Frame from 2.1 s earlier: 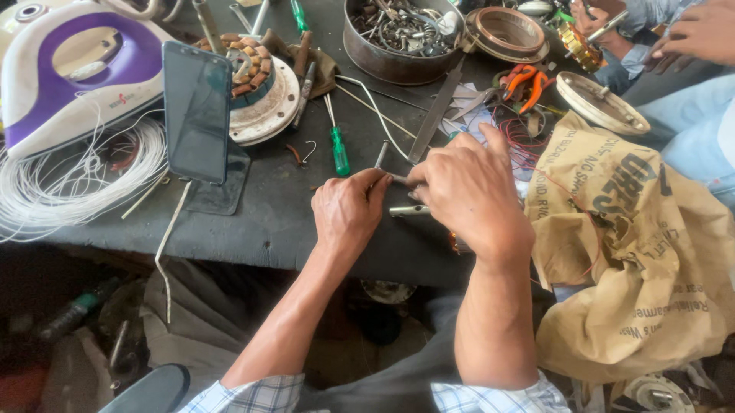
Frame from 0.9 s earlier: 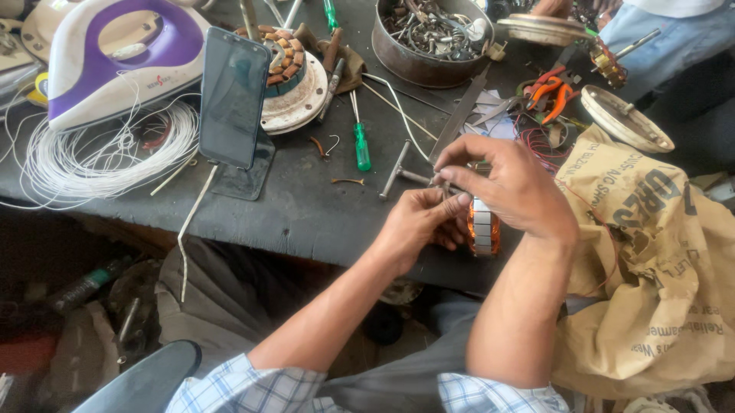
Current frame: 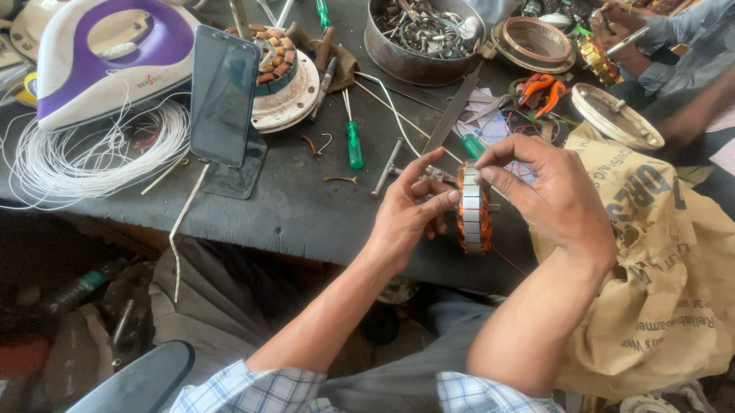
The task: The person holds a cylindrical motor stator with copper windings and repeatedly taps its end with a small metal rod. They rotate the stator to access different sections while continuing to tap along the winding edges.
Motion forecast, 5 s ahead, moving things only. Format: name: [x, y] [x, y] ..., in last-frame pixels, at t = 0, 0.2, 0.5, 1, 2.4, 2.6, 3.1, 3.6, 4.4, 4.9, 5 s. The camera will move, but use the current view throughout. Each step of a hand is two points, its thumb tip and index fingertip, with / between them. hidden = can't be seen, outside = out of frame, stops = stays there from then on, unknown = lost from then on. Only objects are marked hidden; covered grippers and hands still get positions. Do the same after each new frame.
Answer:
motor stator with copper windings and shaft: [474, 208] [475, 207] [479, 211] [476, 207] [471, 222] [471, 222] [471, 222] [470, 210] [474, 207] [473, 219] [473, 219]
left hand: [458, 198]/[441, 151] [461, 197]/[442, 131] [478, 207]/[483, 136] [455, 212]/[463, 148] [385, 178]/[370, 109] [373, 185]/[358, 130] [439, 258]/[448, 241] [439, 262]/[446, 255] [422, 195]/[422, 162] [397, 175]/[398, 144] [393, 169]/[395, 140]
right hand: [483, 173]/[485, 161] [488, 177]/[491, 167] [500, 202]/[494, 186] [499, 213]/[498, 188] [428, 191]/[419, 182] [424, 188]/[418, 179] [419, 178]/[420, 166] [480, 182]/[479, 174] [497, 217]/[491, 198] [465, 188]/[462, 173] [441, 203]/[440, 180]

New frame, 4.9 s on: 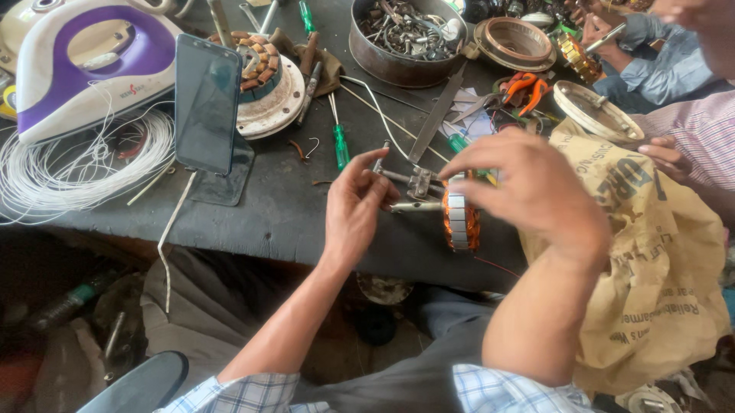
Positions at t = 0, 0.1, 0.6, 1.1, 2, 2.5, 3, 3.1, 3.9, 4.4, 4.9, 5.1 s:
motor stator with copper windings and shaft: [461, 212] [461, 212] [461, 212] [456, 219] [454, 209] [454, 209] [458, 209] [457, 208] [460, 204] [450, 224] stops
left hand: [386, 179]/[387, 149] [382, 174]/[384, 145] [422, 213]/[386, 150] [437, 195]/[403, 152] [444, 196]/[424, 158] [444, 198]/[436, 165] [437, 187]/[427, 186] [437, 186]/[423, 190] [417, 201]/[407, 202] [407, 188]/[396, 195] [399, 197]/[390, 147] [404, 220]/[393, 160]
right hand: [452, 190]/[449, 176] [430, 206]/[428, 183] [410, 201]/[409, 192] [413, 182]/[411, 173] [464, 184]/[457, 177] [472, 187]/[463, 177] [493, 206]/[482, 193] [495, 211]/[484, 196] [494, 198]/[484, 187] [426, 202]/[425, 185] [421, 184]/[416, 173] [422, 173]/[422, 161]

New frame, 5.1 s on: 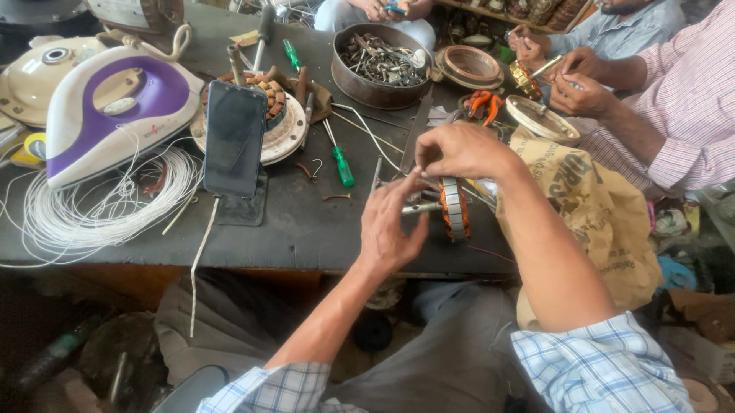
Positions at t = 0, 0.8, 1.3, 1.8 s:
left hand: [421, 213]/[414, 164] [434, 246]/[415, 181] stops
right hand: [428, 174]/[425, 165] [459, 174]/[460, 170] [447, 173]/[448, 166] [468, 182]/[469, 175]

